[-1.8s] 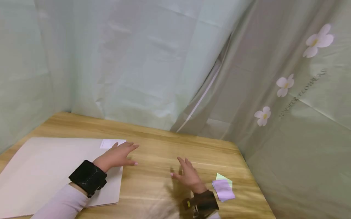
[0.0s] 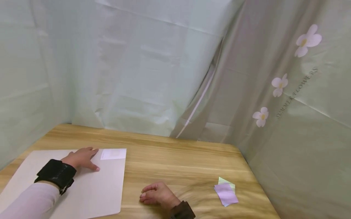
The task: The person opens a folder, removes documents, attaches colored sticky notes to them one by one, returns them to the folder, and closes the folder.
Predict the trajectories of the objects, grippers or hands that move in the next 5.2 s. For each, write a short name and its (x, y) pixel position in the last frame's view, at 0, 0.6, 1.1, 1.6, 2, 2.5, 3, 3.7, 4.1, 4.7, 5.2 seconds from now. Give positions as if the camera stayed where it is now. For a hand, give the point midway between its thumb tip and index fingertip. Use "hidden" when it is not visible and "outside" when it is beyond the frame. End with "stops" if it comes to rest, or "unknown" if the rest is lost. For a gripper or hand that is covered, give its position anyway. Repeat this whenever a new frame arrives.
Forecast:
beige folder: (71, 182) (77, 185) (89, 187) (103, 189) (113, 188) (123, 187) (134, 186) (143, 185) (147, 186) (153, 186) (158, 185)
left hand: (91, 160) (94, 161) (103, 163) (114, 165) (121, 165) (124, 162) (122, 162) (120, 167) (123, 168) (120, 171) (123, 173)
right hand: (136, 194) (135, 202) (135, 205) (141, 204) (144, 203) (151, 198) (162, 189) (175, 178) (177, 175) (179, 170) (181, 167)

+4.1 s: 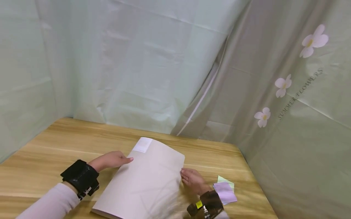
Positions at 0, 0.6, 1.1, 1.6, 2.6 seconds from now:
beige folder: (147, 181) (152, 182) (157, 181) stops
left hand: (123, 163) (120, 166) (123, 168) (134, 174) (143, 204)
right hand: (177, 172) (179, 167) (181, 165) (183, 165) (186, 171)

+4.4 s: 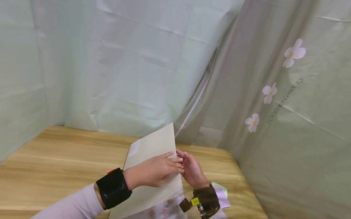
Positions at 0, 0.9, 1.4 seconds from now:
beige folder: (151, 179) (140, 182) (124, 182)
left hand: (171, 174) (147, 159) (112, 152)
right hand: (172, 151) (161, 187) (162, 199)

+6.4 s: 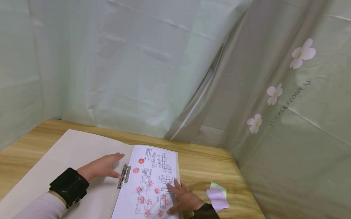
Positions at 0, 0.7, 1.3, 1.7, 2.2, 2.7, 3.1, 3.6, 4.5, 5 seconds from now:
left hand: (116, 168) (117, 177) (118, 177) (118, 176) (118, 176) (114, 174) (114, 174) (116, 171) (119, 169) (118, 170)

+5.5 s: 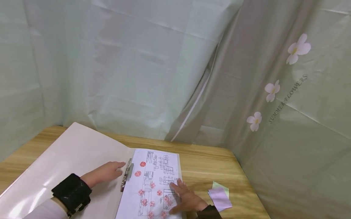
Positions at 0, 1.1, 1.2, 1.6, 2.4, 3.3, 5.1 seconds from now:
beige folder: (104, 184) (103, 172) (103, 173) (95, 171) (81, 166) (68, 163) (71, 166)
stack of documents with red stamps: (152, 185) (152, 185) (152, 185) (145, 183) (130, 181) (114, 180) (112, 181)
left hand: (117, 170) (116, 183) (116, 183) (109, 183) (91, 181) (74, 177) unknown
right hand: (164, 198) (179, 187) (179, 187) (171, 186) (156, 182) (142, 180) (139, 183)

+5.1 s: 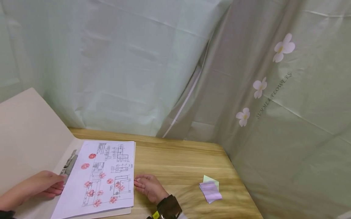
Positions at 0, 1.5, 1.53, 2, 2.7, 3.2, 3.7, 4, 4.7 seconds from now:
stack of documents with red stamps: (100, 178) (127, 180) (127, 180) (134, 182) (142, 184) stops
right hand: (129, 179) (148, 191) (148, 191) (155, 192) (164, 193) (168, 194) (202, 193) (205, 198) (210, 196)

